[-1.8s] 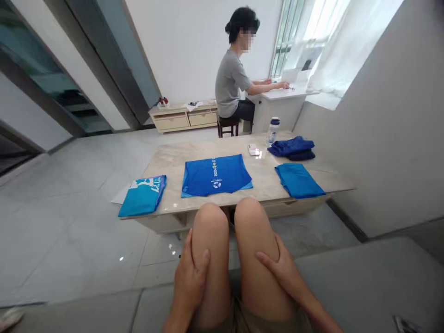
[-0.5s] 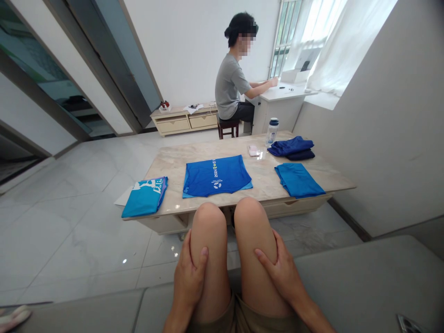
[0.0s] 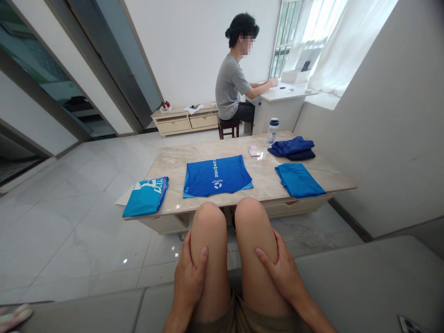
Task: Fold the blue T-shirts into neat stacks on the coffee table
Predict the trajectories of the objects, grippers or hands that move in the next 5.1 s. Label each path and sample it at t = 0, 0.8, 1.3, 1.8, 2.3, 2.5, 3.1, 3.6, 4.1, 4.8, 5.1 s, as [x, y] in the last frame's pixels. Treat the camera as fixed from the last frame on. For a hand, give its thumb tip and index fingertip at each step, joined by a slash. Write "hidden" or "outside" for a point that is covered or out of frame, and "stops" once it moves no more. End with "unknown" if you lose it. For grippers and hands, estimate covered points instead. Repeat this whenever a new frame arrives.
royal blue T-shirt with 2024 print: [218, 176] [218, 176] [218, 176] [218, 176] [218, 176] [218, 176] [218, 176] [216, 175] [230, 187] [214, 185] [214, 186]
left hand: [201, 246]/[190, 231] [200, 246]/[190, 232] [200, 246]/[189, 232] [199, 246]/[189, 232] [199, 247]/[188, 233] [203, 236]/[191, 220] [243, 191]/[242, 189] [246, 183]/[244, 180] [256, 198]/[255, 201] [203, 193]/[201, 201] [200, 193]/[201, 199]
right hand: [259, 247]/[269, 229] [259, 246]/[269, 229] [260, 247]/[269, 229] [260, 246]/[270, 229] [260, 247]/[270, 230] [265, 233]/[274, 218] [247, 174]/[247, 179] [260, 177]/[259, 179] [260, 170]/[261, 174] [225, 158]/[225, 163] [222, 160]/[221, 162]

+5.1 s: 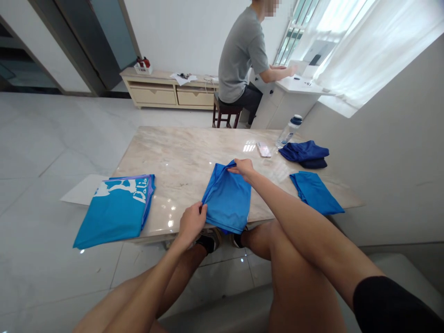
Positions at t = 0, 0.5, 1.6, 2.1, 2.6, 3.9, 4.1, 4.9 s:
royal blue T-shirt with 2024 print: [227, 198] [225, 199] [219, 203] [220, 206] [220, 209] [216, 175] [218, 178] [221, 207]
left hand: [205, 205]/[205, 212] [198, 205]/[197, 209] [200, 204]/[198, 201] [208, 203]/[203, 207] unknown
right hand: [234, 161]/[231, 163] [247, 178]/[247, 179] [239, 200]/[244, 203] [232, 209]/[241, 207] [235, 205]/[241, 201] [241, 155]/[245, 159] [248, 149]/[252, 155] [245, 196]/[246, 196]

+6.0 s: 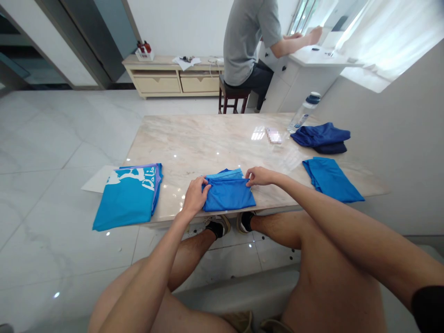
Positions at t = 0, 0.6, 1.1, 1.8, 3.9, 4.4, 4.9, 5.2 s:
royal blue T-shirt with 2024 print: [228, 191] [229, 193] [229, 194] [224, 190] [330, 176] stops
left hand: [209, 185]/[209, 186] [211, 191]/[207, 185] [210, 194]/[210, 191] [212, 199]/[213, 188] [246, 251]/[241, 230] unknown
right hand: [247, 186]/[246, 180] [241, 181]/[239, 178] [245, 180]/[243, 179] [230, 178]/[239, 181] [349, 294]/[350, 262] [296, 284]/[337, 252] [296, 293]/[331, 252] [309, 288]/[347, 256]

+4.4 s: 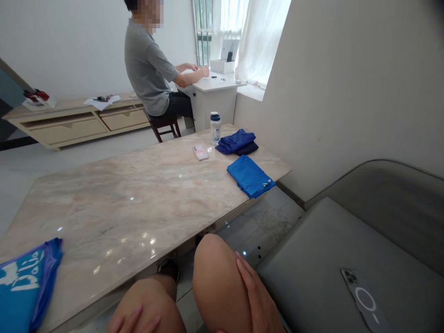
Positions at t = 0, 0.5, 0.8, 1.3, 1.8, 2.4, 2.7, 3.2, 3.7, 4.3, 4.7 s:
right hand: [222, 319]/[240, 264] outside/[231, 270] [222, 324]/[238, 269] [217, 332]/[235, 273] [229, 319]/[244, 266] [225, 324]/[241, 269] [225, 327]/[241, 271] [220, 332]/[237, 276] [220, 332]/[238, 275] [223, 330]/[239, 275] [224, 326]/[239, 271]

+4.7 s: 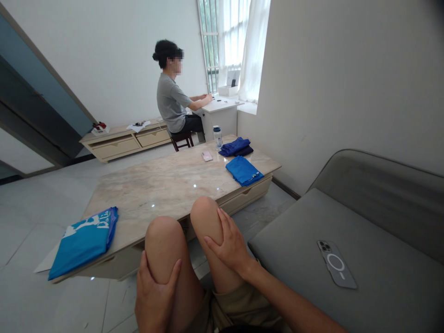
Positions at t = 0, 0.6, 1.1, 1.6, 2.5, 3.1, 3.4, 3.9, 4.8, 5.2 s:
left hand: [175, 257]/[142, 252] [175, 257]/[142, 252] [174, 256]/[141, 252] [173, 256]/[141, 252] [172, 258]/[139, 253] [171, 258]/[139, 254] [171, 259]/[138, 254] [171, 258]/[138, 254] [124, 281]/[132, 284] [107, 254]/[103, 249]
right hand: [208, 237]/[218, 208] [209, 237]/[219, 208] [209, 236]/[219, 208] [209, 236]/[219, 208] [208, 236]/[219, 207] [209, 235]/[219, 208] [209, 235]/[219, 208] [209, 235]/[219, 208] [210, 253]/[213, 219] unknown

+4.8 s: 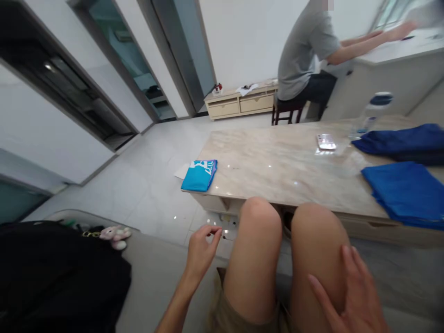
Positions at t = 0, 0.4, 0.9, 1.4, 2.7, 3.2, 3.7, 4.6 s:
turquoise T-shirt with white print: [199, 175] [200, 171] [202, 167] [216, 136] [276, 124] [350, 80] [383, 151] [342, 131]
left hand: [220, 228]/[222, 232] [208, 192]/[206, 187] [198, 175]/[199, 176] outside outside [198, 96]/[184, 86] [190, 32]/[180, 1] [264, 167]/[265, 168]

